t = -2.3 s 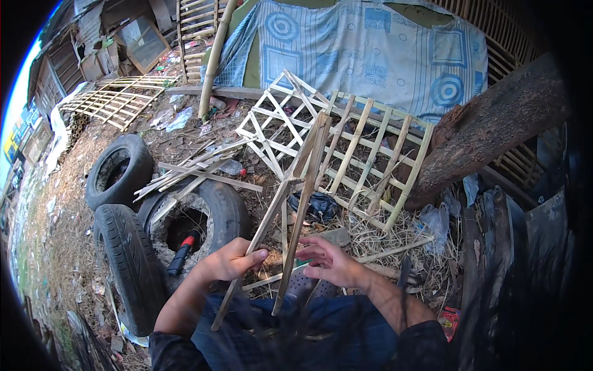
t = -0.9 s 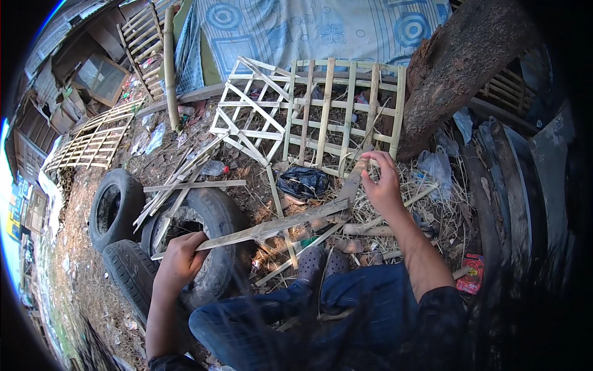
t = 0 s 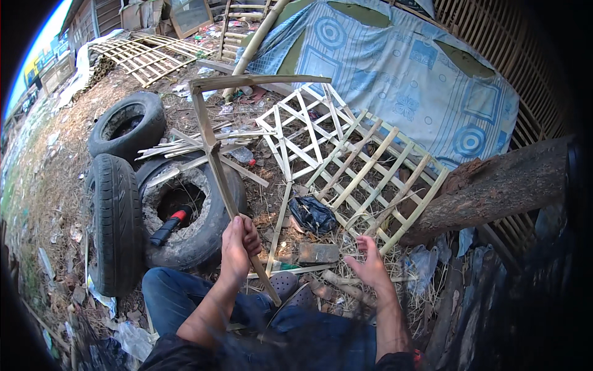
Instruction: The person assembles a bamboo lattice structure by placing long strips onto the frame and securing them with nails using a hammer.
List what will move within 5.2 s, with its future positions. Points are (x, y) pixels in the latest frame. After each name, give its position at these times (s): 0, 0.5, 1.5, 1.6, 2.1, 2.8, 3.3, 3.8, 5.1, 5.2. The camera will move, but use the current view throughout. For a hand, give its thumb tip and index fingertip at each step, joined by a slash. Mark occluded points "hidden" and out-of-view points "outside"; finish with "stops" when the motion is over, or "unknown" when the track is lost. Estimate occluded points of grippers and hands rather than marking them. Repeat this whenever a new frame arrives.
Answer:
L-shaped joined bamboo strips: (211, 148) (225, 151) (270, 110) (275, 107) (294, 146) (292, 163) (228, 245) (219, 250) (319, 202) (318, 200)
left hand: (236, 214)/(250, 226) (265, 203)/(270, 204) (304, 174)/(291, 170) (310, 182)/(296, 178) (319, 212)/(308, 204) (316, 219)/(303, 211) (259, 260)/(246, 251) (270, 261)/(263, 254) (341, 241)/(335, 227) (345, 239)/(339, 226)
right hand: (345, 260)/(359, 238) (310, 282)/(308, 270) (341, 271)/(344, 247) (338, 271)/(342, 243) (326, 259)/(328, 241) (323, 260)/(324, 245) (294, 273)/(288, 258) (290, 280)/(282, 264) (377, 247)/(390, 240) (372, 253)/(382, 246)

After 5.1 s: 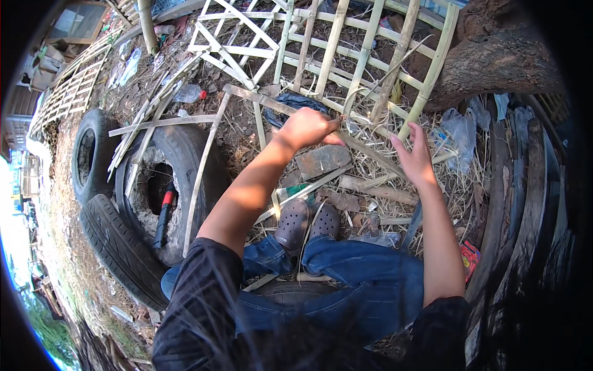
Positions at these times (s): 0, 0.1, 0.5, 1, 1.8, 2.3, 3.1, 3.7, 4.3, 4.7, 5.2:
L-shaped joined bamboo strips: (283, 108) (281, 105) (314, 114) (306, 126) (281, 128) (281, 132) (271, 135) (276, 135) (280, 135) stops
single flat bamboo strip: (394, 175) (394, 175) (394, 175) (394, 175) (394, 175) (408, 167) (389, 175) (391, 160) (469, 178) (449, 170) (389, 200)
left hand: (338, 144)/(323, 128) (343, 140)/(329, 124) (278, 130)/(262, 108) (240, 181)/(234, 166) (306, 177)/(310, 152) (318, 173)/(329, 154) (317, 173)/(326, 153) unknown
right hand: (392, 139)/(408, 122) (387, 148)/(400, 132) (392, 156)/(396, 148) (368, 172)/(373, 163) (355, 164)/(354, 148) (387, 180)/(397, 169) (395, 182)/(396, 172) (384, 175)/(388, 158) (451, 163)/(456, 146) (451, 161)/(431, 163) (381, 186)/(377, 191)

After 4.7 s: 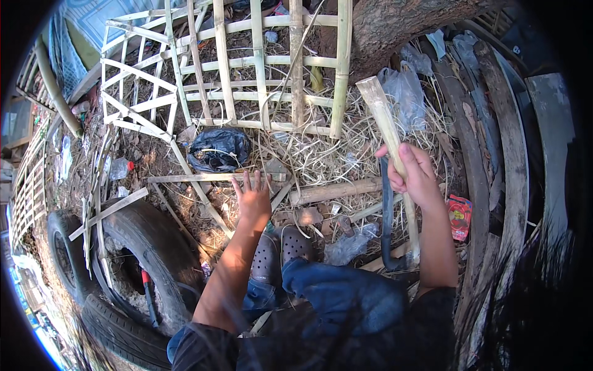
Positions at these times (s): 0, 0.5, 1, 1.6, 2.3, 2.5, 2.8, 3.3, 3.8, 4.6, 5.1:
L-shaped joined bamboo strips: (213, 177) (215, 176) (209, 181) (212, 186) (213, 185) (217, 187) stops
single flat bamboo strip: (400, 162) (345, 209) (305, 214) (305, 213) (306, 210) (302, 211) (303, 213) (303, 215) (304, 213) (316, 209) (314, 212)
left hand: (263, 194)/(267, 175) (261, 190)/(271, 175) (262, 182)/(269, 171) (265, 181)/(268, 170) (269, 176)/(269, 165) (272, 179)/(271, 168) (271, 178)/(270, 168) (272, 182)/(271, 172) (268, 187)/(268, 170) (272, 199)/(270, 154) (268, 185)/(264, 169)
right hand: (401, 143)/(377, 152) (334, 191)/(332, 197) (297, 208)/(299, 211) (294, 202)/(297, 206) (293, 194)/(295, 198) (291, 198)/(293, 203) (296, 203)/(299, 210) (295, 203)/(297, 209) (295, 203)/(297, 209) (306, 200)/(308, 206) (305, 201)/(307, 206)

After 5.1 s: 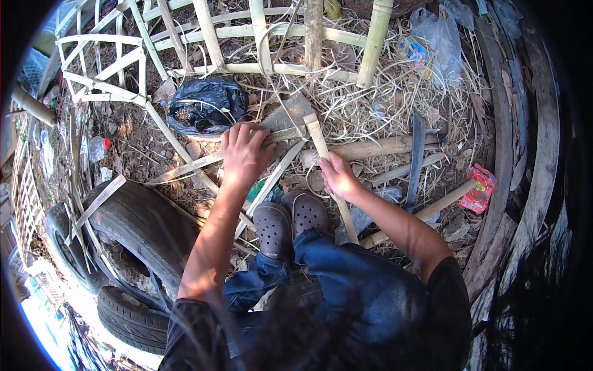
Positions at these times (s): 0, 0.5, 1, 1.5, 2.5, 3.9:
L-shaped joined bamboo strips: (211, 159) (217, 149) (216, 150) (218, 148) (216, 149) (228, 140)
left hand: (275, 147)/(269, 127) (280, 134)/(275, 120) (279, 133)/(273, 119) (278, 133)/(273, 119) (289, 129)/(270, 126) (226, 164)/(225, 162)
right hand: (320, 161)/(321, 166) (316, 157)/(318, 165) (314, 157)/(314, 164) (312, 161)/(317, 155) (374, 172)/(383, 159) (376, 177)/(380, 168)

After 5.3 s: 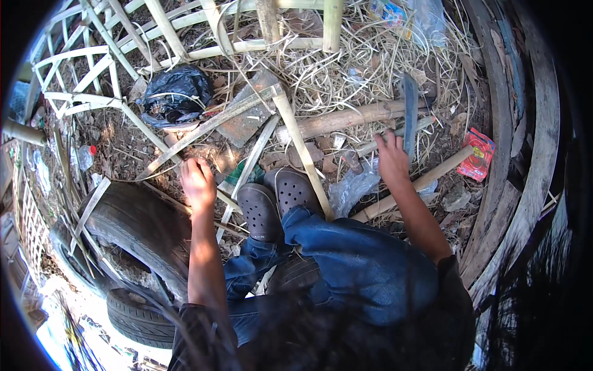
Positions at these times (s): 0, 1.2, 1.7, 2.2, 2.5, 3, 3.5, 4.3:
hammer with pale handle: (378, 144) (455, 123) (487, 63) (489, 86) (497, 110) (507, 122) (547, 93) (430, 213)
left hand: (203, 160)/(202, 162) (197, 214)/(197, 216) (199, 230)/(200, 232) (196, 243)/(193, 246) (197, 249)/(193, 251) (197, 259)/(194, 260) (206, 267)/(203, 268) (191, 237)/(175, 228)
right hand: (384, 153)/(380, 139) (463, 133)/(465, 120) (492, 78)/(496, 67) (493, 95)/(497, 87) (499, 122)/(506, 116) (500, 134)/(508, 130) (529, 92)/(534, 91) (424, 167)/(428, 152)

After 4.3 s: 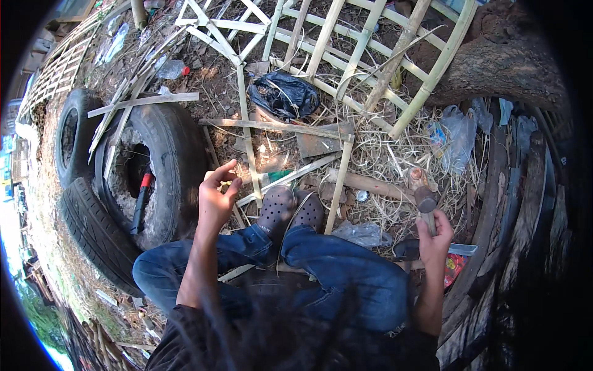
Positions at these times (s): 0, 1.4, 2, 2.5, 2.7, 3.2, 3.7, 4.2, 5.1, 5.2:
hammer with pale handle: (426, 209) (435, 188) (427, 191) (429, 186) (417, 174) (375, 165) (399, 177) (376, 169) (372, 160) (370, 156)
left hand: (241, 180)/(236, 164) (351, 138)/(348, 133) (349, 138)/(350, 134) (349, 141)/(350, 137) stops
right hand: (419, 220)/(425, 212) (415, 222)/(420, 217) (408, 220)/(420, 206) (411, 216)/(420, 210) (403, 192)/(407, 187) (369, 180)/(375, 179) (387, 192)/(391, 189) (373, 182)/(377, 180) (370, 171)/(374, 172) (370, 170)/(373, 173)

